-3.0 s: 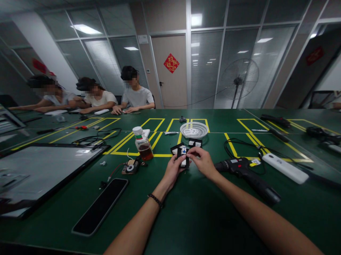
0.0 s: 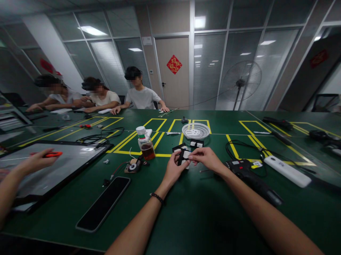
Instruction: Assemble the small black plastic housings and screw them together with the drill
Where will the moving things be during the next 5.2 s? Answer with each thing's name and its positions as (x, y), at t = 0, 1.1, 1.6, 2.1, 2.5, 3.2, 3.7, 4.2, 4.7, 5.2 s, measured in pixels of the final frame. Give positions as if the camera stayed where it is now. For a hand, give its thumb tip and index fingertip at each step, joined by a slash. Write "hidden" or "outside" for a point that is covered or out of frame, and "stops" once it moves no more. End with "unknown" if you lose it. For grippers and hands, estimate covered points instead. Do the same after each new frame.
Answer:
left hand: (189, 162)/(183, 152) (190, 162)/(184, 152) (190, 162)/(184, 152) (191, 163)/(185, 153) (191, 164)/(184, 153) (193, 167)/(187, 153) (193, 164)/(189, 155) (184, 156)/(186, 153) (185, 157)/(188, 157) (185, 157)/(190, 159)

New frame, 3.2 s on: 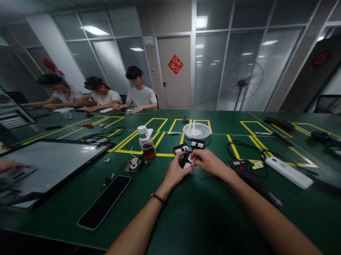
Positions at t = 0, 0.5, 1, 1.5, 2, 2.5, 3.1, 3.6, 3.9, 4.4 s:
left hand: (193, 167)/(188, 153) (193, 164)/(190, 155) (184, 156)/(186, 153) stops
right hand: (195, 162)/(191, 160) (192, 161)/(193, 152) (190, 156)/(188, 153) (192, 158)/(186, 157) (193, 158)/(187, 158) (192, 159)/(185, 158) (191, 155)/(191, 155) stops

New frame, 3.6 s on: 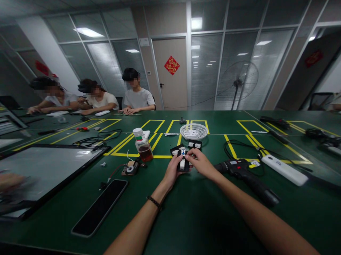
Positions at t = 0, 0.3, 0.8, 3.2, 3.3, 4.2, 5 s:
small black plastic housing with white inserts: (183, 161) (183, 161) (184, 161) hidden hidden hidden (216, 150)
small black plastic housing with white inserts: (194, 145) (194, 145) (194, 145) hidden hidden (192, 143) (200, 177)
left hand: (182, 157)/(186, 154) (182, 156)/(184, 154) (182, 158)/(184, 155) (187, 162)/(187, 156) (186, 162)/(187, 156) (188, 163)/(189, 158) (201, 174)/(199, 169)

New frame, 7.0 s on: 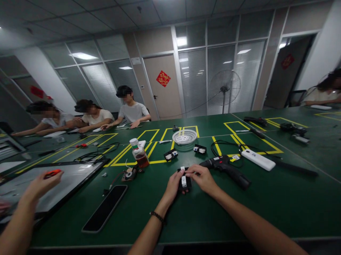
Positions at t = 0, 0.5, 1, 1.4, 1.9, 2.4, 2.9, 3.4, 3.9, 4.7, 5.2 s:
small black plastic housing with white inserts: (184, 179) (187, 174) (187, 170) (186, 170) (183, 168) (178, 165) (174, 165) stops
black cordless drill: (226, 166) (226, 166) (226, 166) (226, 166) (226, 166) (226, 166) (224, 166) (228, 151) (226, 149) (224, 166) (223, 167)
left hand: (183, 172)/(188, 175) (187, 169)/(189, 167) (189, 169)/(189, 162) (187, 170)/(188, 165) (182, 167)/(187, 169) (178, 165)/(181, 168) (176, 165)/(177, 165) stops
right hand: (189, 175)/(186, 175) (191, 169)/(191, 169) (192, 168)/(191, 166) (190, 168)/(189, 166) (186, 164)/(186, 165) (183, 163)/(182, 163) (223, 175)/(227, 167) (225, 160)/(227, 157) (222, 156)/(218, 154) (219, 171)/(215, 175) (217, 173)/(214, 176)

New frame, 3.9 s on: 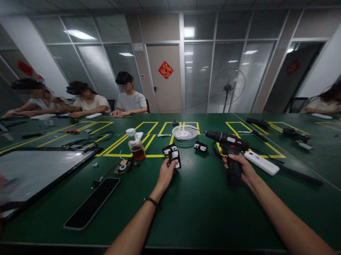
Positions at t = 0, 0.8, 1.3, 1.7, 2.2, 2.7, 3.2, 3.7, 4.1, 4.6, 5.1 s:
black cordless drill: (232, 148) (230, 167) (230, 168) stops
right hand: (230, 156)/(225, 153) (227, 172)/(222, 175) (224, 173)/(220, 176) stops

